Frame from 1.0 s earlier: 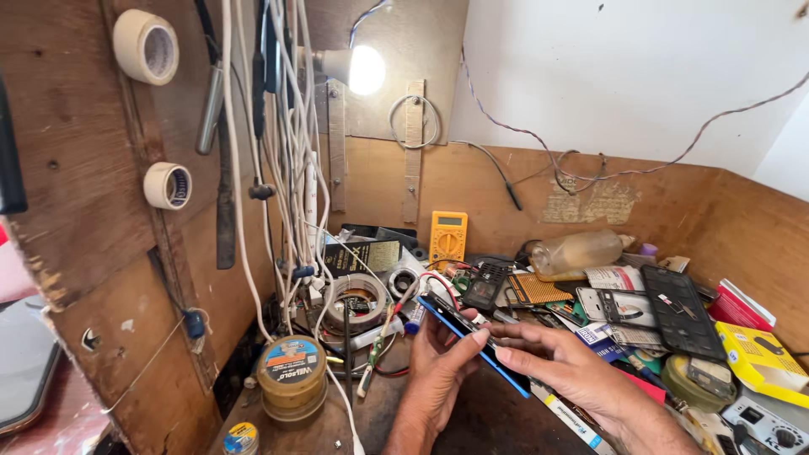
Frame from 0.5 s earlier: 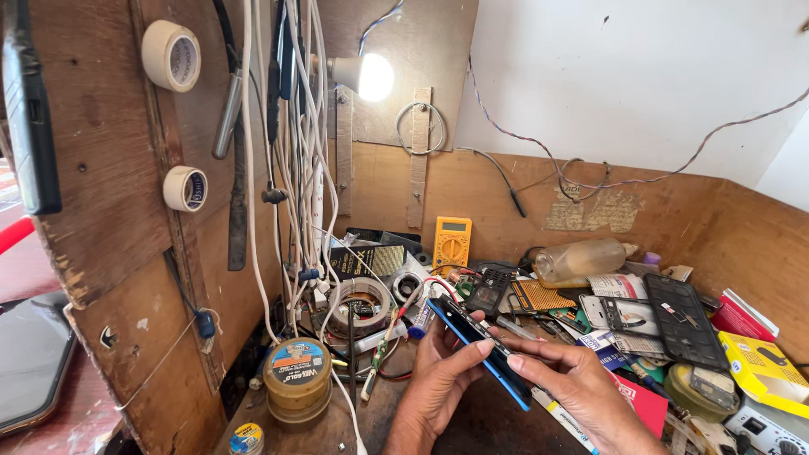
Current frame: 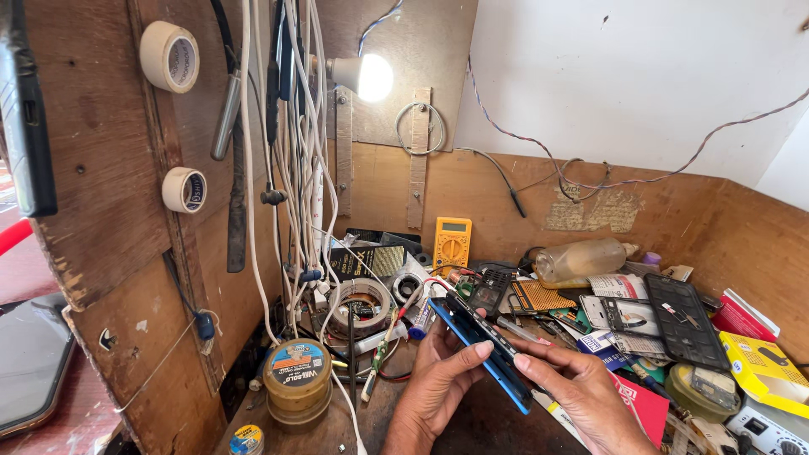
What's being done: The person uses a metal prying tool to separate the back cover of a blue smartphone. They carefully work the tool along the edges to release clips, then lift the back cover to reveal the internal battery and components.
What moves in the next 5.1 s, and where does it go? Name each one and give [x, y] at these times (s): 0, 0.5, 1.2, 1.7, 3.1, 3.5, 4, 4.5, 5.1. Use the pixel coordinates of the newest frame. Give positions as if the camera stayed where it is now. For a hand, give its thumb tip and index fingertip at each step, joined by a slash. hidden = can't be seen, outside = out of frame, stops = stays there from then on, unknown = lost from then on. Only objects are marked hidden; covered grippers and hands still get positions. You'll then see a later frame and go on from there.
black smartphone body with battery: [490, 346] [495, 345] [505, 345] [505, 348] [526, 348] [539, 343] [544, 343] [544, 342] [534, 345]
right hand: [523, 367]/[509, 345] [531, 366]/[521, 346] [543, 364]/[532, 356] [540, 372]/[531, 355] [566, 365]/[543, 355] [585, 360]/[555, 355] [589, 356]/[555, 352] [592, 355]/[557, 350] [580, 351]/[537, 352]

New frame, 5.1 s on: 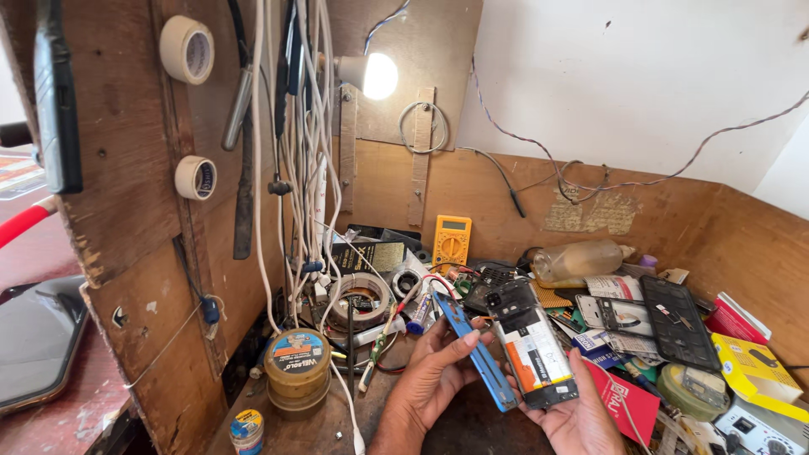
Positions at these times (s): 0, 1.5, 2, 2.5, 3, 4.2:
blue phone back cover: [477, 351] [465, 378] [475, 383] [475, 387] [475, 386] [469, 379]
black smartphone body with battery: [531, 344] [509, 346] [513, 348] [519, 349] [514, 349] [534, 341]
left hand: [472, 336]/[470, 311] [454, 350]/[433, 333] [472, 328]/[464, 324] [489, 343]/[469, 324] [485, 342]/[472, 323] [466, 319]/[438, 313]
right hand: [577, 351]/[534, 351] [556, 350]/[521, 350] [562, 352]/[526, 350] [565, 354]/[528, 351] [562, 353]/[524, 353] [583, 354]/[535, 349]

